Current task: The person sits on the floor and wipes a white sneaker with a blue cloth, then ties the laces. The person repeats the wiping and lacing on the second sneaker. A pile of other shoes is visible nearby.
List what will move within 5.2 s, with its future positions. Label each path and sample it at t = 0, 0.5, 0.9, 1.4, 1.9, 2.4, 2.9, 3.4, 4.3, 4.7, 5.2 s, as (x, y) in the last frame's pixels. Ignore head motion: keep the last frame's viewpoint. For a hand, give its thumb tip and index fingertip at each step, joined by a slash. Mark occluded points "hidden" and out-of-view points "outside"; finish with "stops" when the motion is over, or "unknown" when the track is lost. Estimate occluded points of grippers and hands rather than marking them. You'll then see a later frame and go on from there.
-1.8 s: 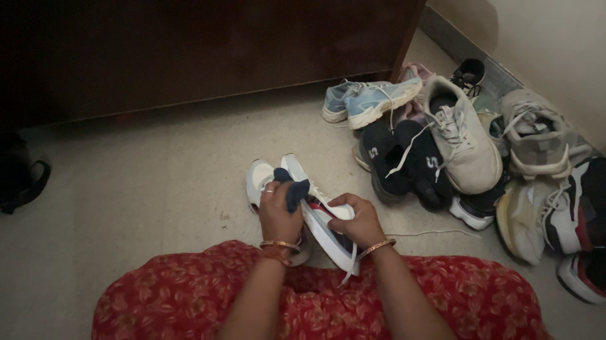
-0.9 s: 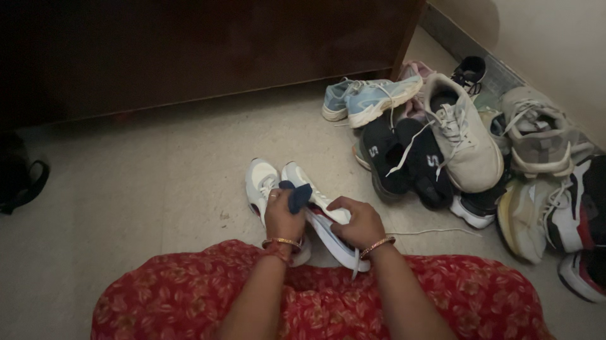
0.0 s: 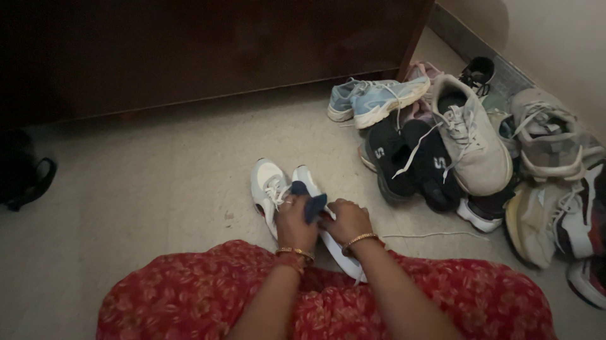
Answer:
dark blue cloth: (309, 200) (312, 193) (292, 185) (304, 192) (309, 192) (293, 183) (300, 187) (316, 196) (311, 192) (292, 182) (282, 182)
left hand: (312, 218)/(308, 200) (314, 212)/(313, 192) (298, 198)/(292, 179) (313, 211)/(306, 190) (314, 212)/(310, 193) (298, 200)/(291, 182) (308, 206)/(300, 187) (321, 217)/(319, 200) (315, 212)/(311, 193) (300, 204)/(294, 184) (290, 198)/(280, 180)

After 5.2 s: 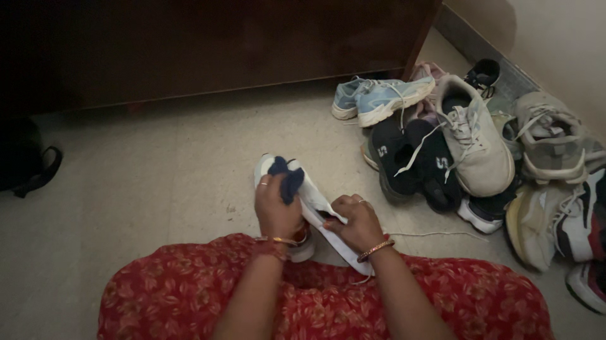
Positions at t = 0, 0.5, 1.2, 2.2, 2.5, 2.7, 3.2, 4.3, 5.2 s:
white sneaker: (325, 217) (325, 218) (327, 217) (335, 212) (327, 215) (326, 216) (331, 216) (331, 209) (339, 209)
dark blue cloth: (288, 178) (285, 179) (286, 180) (321, 194) (291, 180) (280, 177) (298, 184) (291, 178) (308, 185)
left hand: (295, 194)/(285, 176) (294, 194)/(285, 177) (295, 191)/(285, 177) (326, 214)/(321, 197) (299, 196)/(290, 180) (292, 183)/(278, 173) (311, 197)/(298, 183) (301, 196)/(293, 178) (318, 209)/(310, 190)
right hand: (326, 226)/(332, 212) (327, 226)/(332, 212) (327, 225)/(333, 211) (332, 216)/(340, 204) (326, 224)/(332, 210) (328, 228)/(333, 212) (324, 226)/(336, 207) (323, 226)/(329, 207) (328, 219)/(333, 203)

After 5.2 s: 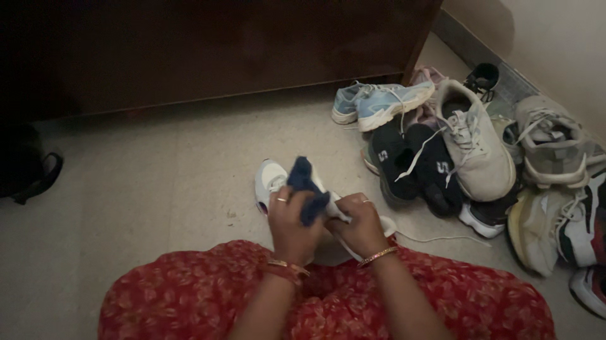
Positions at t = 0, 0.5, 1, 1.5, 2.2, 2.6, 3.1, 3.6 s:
dark blue cloth: (308, 190) (293, 184) (295, 184) (327, 203) (324, 201) (295, 183) (292, 183) (300, 183)
left hand: (319, 214)/(310, 195) (301, 206)/(294, 186) (305, 208)/(298, 189) (331, 225)/(327, 207) (329, 223)/(325, 206) (301, 201)/(295, 186) (307, 193)/(295, 177) (316, 195)/(305, 174)
right hand: (328, 223)/(333, 208) (324, 228)/(334, 212) (327, 227)/(334, 212) (337, 220)/(337, 209) (336, 222)/(338, 210) (328, 230)/(333, 215) (324, 231)/(332, 211) (319, 228)/(329, 188)

